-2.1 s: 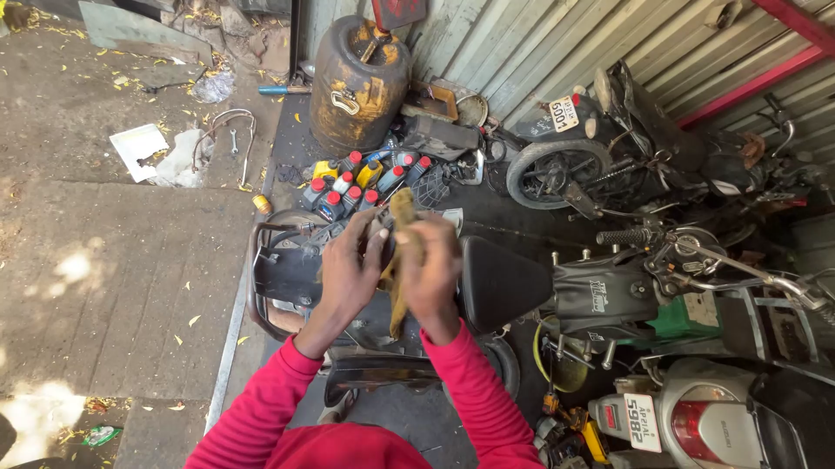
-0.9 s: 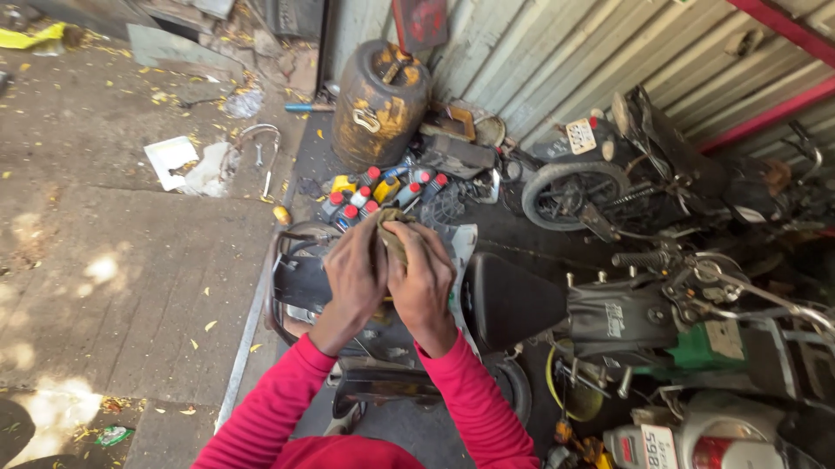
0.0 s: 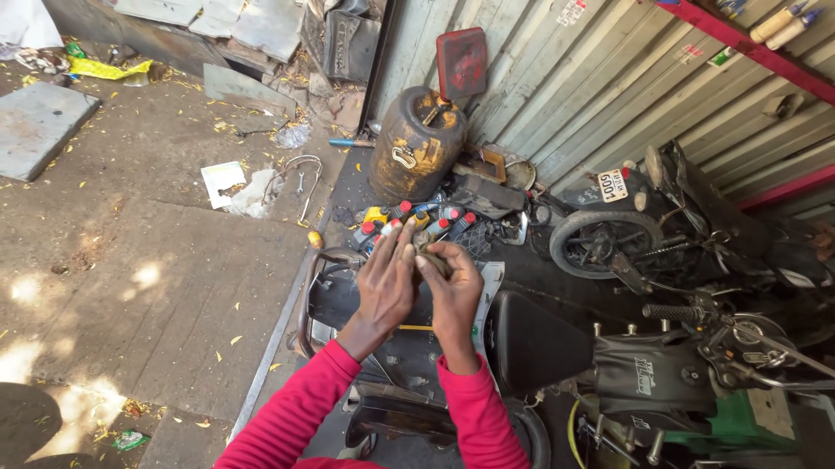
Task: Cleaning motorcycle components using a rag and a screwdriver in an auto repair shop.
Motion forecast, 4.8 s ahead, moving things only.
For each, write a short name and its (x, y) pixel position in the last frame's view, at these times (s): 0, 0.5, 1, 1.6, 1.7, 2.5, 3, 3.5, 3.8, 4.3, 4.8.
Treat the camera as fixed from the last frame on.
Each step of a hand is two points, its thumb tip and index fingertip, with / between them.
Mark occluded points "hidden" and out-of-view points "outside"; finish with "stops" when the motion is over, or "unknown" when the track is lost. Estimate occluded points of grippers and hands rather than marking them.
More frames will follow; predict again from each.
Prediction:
olive-yellow rag: (429, 261) (407, 300) (424, 284) (446, 292) (436, 291) (415, 297) (428, 281) (417, 296) (410, 299) (417, 297) (429, 291)
dusty black plastic motorcycle trim piece: (408, 267) (404, 271) (407, 283) (393, 233) (398, 234) (427, 224) (405, 234) (390, 221) stops
left hand: (412, 260)/(408, 243) (414, 264)/(411, 249) (402, 250)/(409, 267) (387, 255)/(384, 244) (396, 257)/(391, 248) (416, 270)/(411, 240) (413, 265)/(395, 236) (410, 260)/(399, 248) (406, 259)/(389, 253) (409, 258)/(395, 250) (408, 256)/(395, 240)
right hand: (423, 261)/(431, 247) (438, 278)/(444, 266) (455, 278)/(465, 273) (484, 284)/(495, 265) (465, 281)/(475, 264) (434, 273)/(444, 261) (449, 271)/(456, 265) (432, 268)/(431, 254) (428, 264)/(430, 248) (431, 269)/(430, 250) (457, 263)/(459, 251)

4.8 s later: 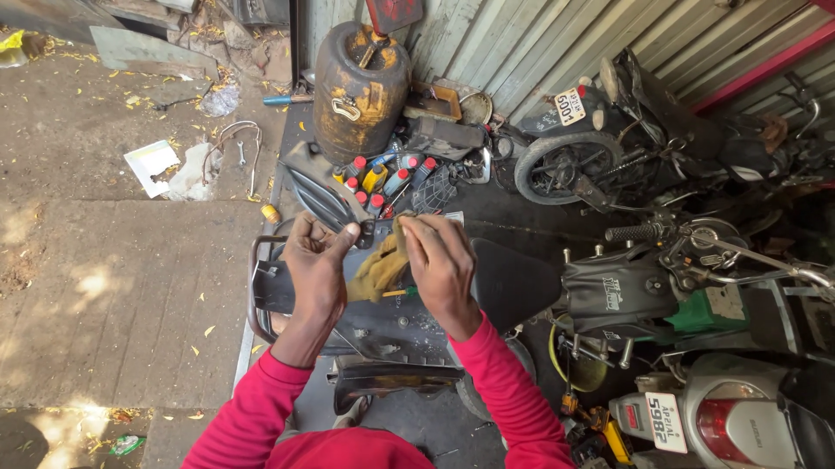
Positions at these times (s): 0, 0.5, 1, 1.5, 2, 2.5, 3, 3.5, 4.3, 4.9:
olive-yellow rag: (382, 264) (378, 252) (400, 243) (375, 247) (374, 265) (392, 245) (373, 263) (353, 275) (373, 251) (390, 234)
dusty black plastic motorcycle trim piece: (326, 193) (338, 187) (340, 191) (334, 190) (334, 190) (313, 193) (315, 198) (317, 202) (330, 194) (348, 210)
left hand: (355, 228)/(338, 213) (371, 236)/(354, 206) (365, 230)/(349, 216) (364, 231)/(342, 225) (372, 235)/(354, 216) (354, 230)/(333, 200) (363, 240)/(339, 205) (350, 252)/(334, 217) (359, 243)/(346, 217) (362, 249)/(358, 221)
right hand: (408, 228)/(406, 215) (388, 223)/(392, 213) (433, 205)/(434, 194) (381, 234)/(394, 212) (387, 234)/(390, 224) (421, 218)/(417, 203) (384, 235)/(389, 224) (367, 257)/(379, 238) (376, 240)/(382, 226) (417, 198)/(422, 195)

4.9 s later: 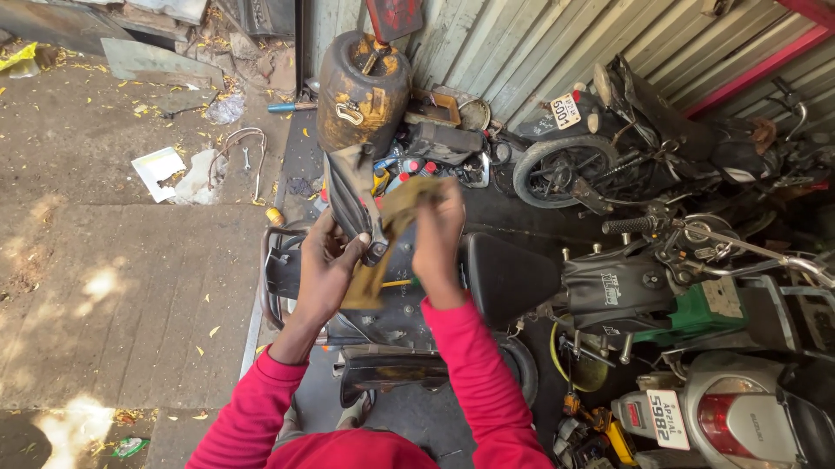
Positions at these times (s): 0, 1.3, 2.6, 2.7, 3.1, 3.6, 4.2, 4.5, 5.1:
olive-yellow rag: (393, 224) (387, 232) (417, 222) (419, 220) (410, 243) (370, 261) (373, 282) (376, 274) (377, 282)
dusty black plastic motorcycle trim piece: (354, 199) (343, 196) (378, 235) (368, 235) (352, 217) (362, 214) (355, 209) (364, 213) (342, 208)
left hand: (367, 236)/(363, 210) (359, 226)/(354, 225) (366, 247)/(367, 253) (357, 246)/(364, 247) (351, 225)/(359, 211) (359, 214)/(365, 230) (348, 209)/(360, 204) (361, 214)/(368, 207) (340, 205)/(349, 219)
right hand: (419, 189)/(424, 187) (400, 221)/(408, 220) (428, 211)/(434, 199) (439, 217)/(447, 195) (428, 237)/(434, 218) (386, 245)/(374, 224) (400, 266)/(385, 247) (400, 249)/(388, 227) (402, 265)/(396, 248)

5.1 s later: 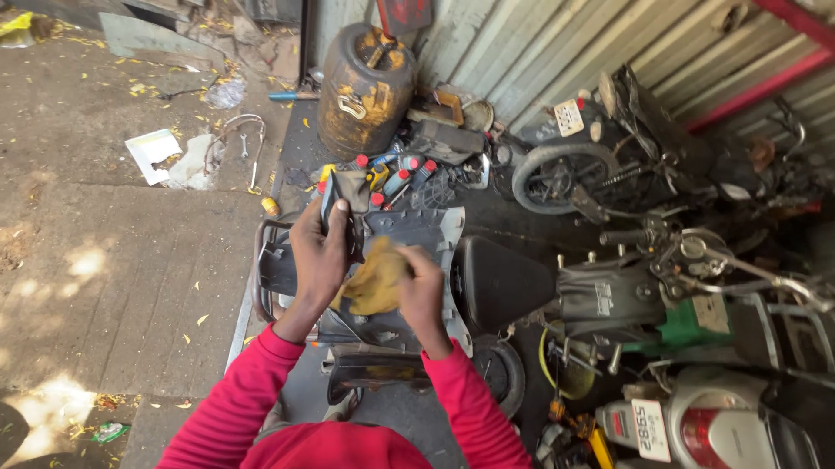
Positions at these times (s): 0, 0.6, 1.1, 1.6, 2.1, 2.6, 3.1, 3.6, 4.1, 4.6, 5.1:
olive-yellow rag: (374, 280) (371, 259) (375, 264) (334, 272) (326, 265) (306, 270) (375, 286) (411, 302) (373, 299) (374, 286) (395, 289)
dusty black plastic motorcycle trim piece: (344, 205) (356, 235) (327, 252) (320, 249) (305, 257) (293, 250) (357, 272) (364, 310) (368, 334) (370, 324) (359, 303)
left hand: (342, 201)/(350, 216) (354, 235)/(351, 234) (324, 249)/(324, 251) (313, 245)/(316, 243) (304, 252)/(306, 240) (302, 259)/(303, 258) (357, 272)/(358, 271) (355, 294)/(358, 297) (359, 307)/(368, 288) (361, 293)/(366, 294) (367, 293)/(362, 301)
right hand: (400, 264)/(395, 247) (370, 256)/(370, 250) (393, 243)/(390, 239) (341, 281)/(343, 269) (330, 259)/(332, 248) (306, 286)/(316, 257) (376, 299)/(385, 278) (421, 298)/(421, 282) (382, 303)/(391, 288) (396, 292)/(395, 279) (404, 297)/(412, 276)

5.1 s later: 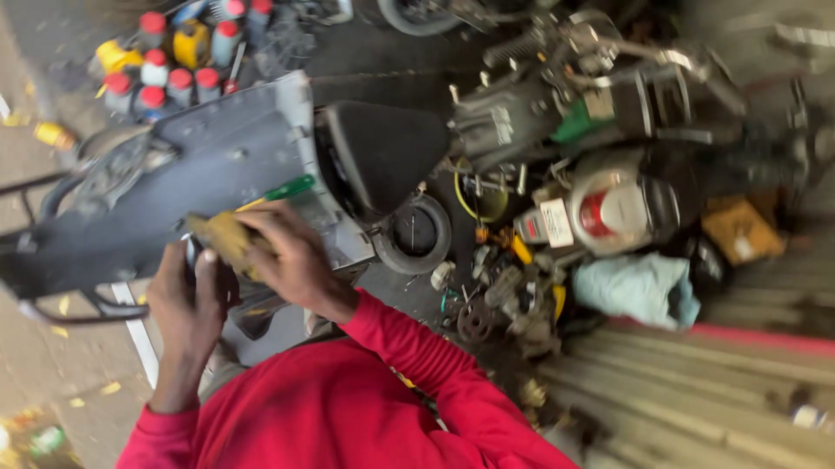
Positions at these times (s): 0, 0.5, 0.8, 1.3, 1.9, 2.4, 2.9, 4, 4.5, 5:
olive-yellow rag: (230, 241) (264, 249) (242, 252) (242, 245) (240, 250) (309, 237) (249, 260) (285, 266) (250, 261) (263, 241)
dusty black plastic motorcycle trim piece: (203, 264) (224, 272) (225, 286) (243, 290) (229, 299) (231, 283) (228, 295) (228, 290) (224, 299) (248, 291)
left hand: (206, 251)/(208, 260) (213, 269)/(219, 260) (217, 272)/(220, 260) (235, 282)/(238, 272) (223, 287)/(230, 271) (208, 256)/(211, 252) (197, 252)/(204, 252) (174, 264)/(192, 262) (178, 275)/(191, 277) (228, 268)/(231, 272)
right hand: (248, 244)/(244, 216) (284, 237)/(278, 228) (247, 257)/(249, 237) (256, 261)/(258, 252) (243, 295)/(249, 268) (355, 199)/(334, 196) (246, 279)/(237, 268) (280, 282)/(297, 279) (231, 302)/(270, 294) (264, 265)/(259, 258)

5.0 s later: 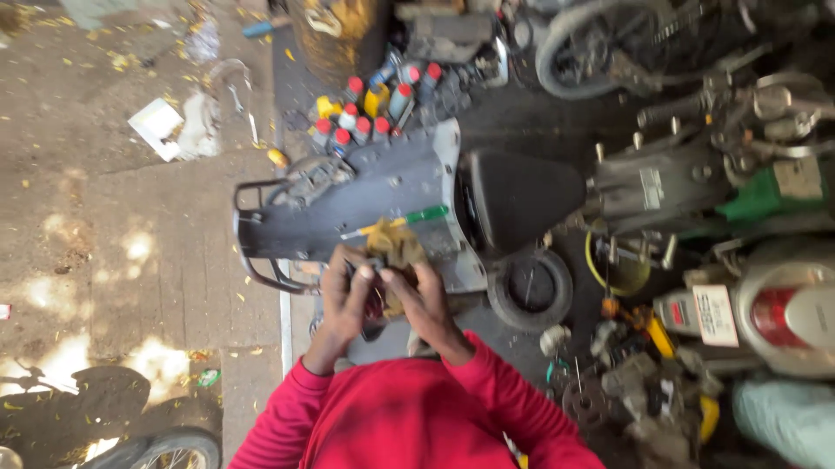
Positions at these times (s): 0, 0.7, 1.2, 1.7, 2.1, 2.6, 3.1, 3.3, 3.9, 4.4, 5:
olive-yellow rag: (394, 253) (395, 264) (396, 268) (388, 275) (368, 243) (412, 251) (381, 258) (396, 266) (395, 263) (384, 282) (388, 277)
dusty black plastic motorcycle trim piece: (373, 290) (370, 277) (375, 276) (367, 284) (382, 277) (380, 278) (362, 269) (365, 272) (367, 272) (361, 275) (355, 270)
left hand: (364, 267)/(365, 271) (366, 256)/(363, 260) (376, 256)/(370, 258) (354, 243)/(354, 260) (360, 246)/(384, 249) (363, 253)/(379, 247) (332, 234)/(354, 239) (333, 236)/(358, 242) (343, 235)/(353, 252) (332, 240)/(347, 254) (311, 237)/(343, 240)
right hand: (391, 273)/(387, 266) (408, 233)/(396, 228) (406, 236)/(396, 238) (381, 275)/(382, 264) (382, 253)/(377, 239) (419, 215)/(407, 215) (394, 268)/(392, 266) (396, 247)/(391, 241) (392, 249)/(387, 236) (391, 272)/(387, 272) (402, 288)/(400, 280)

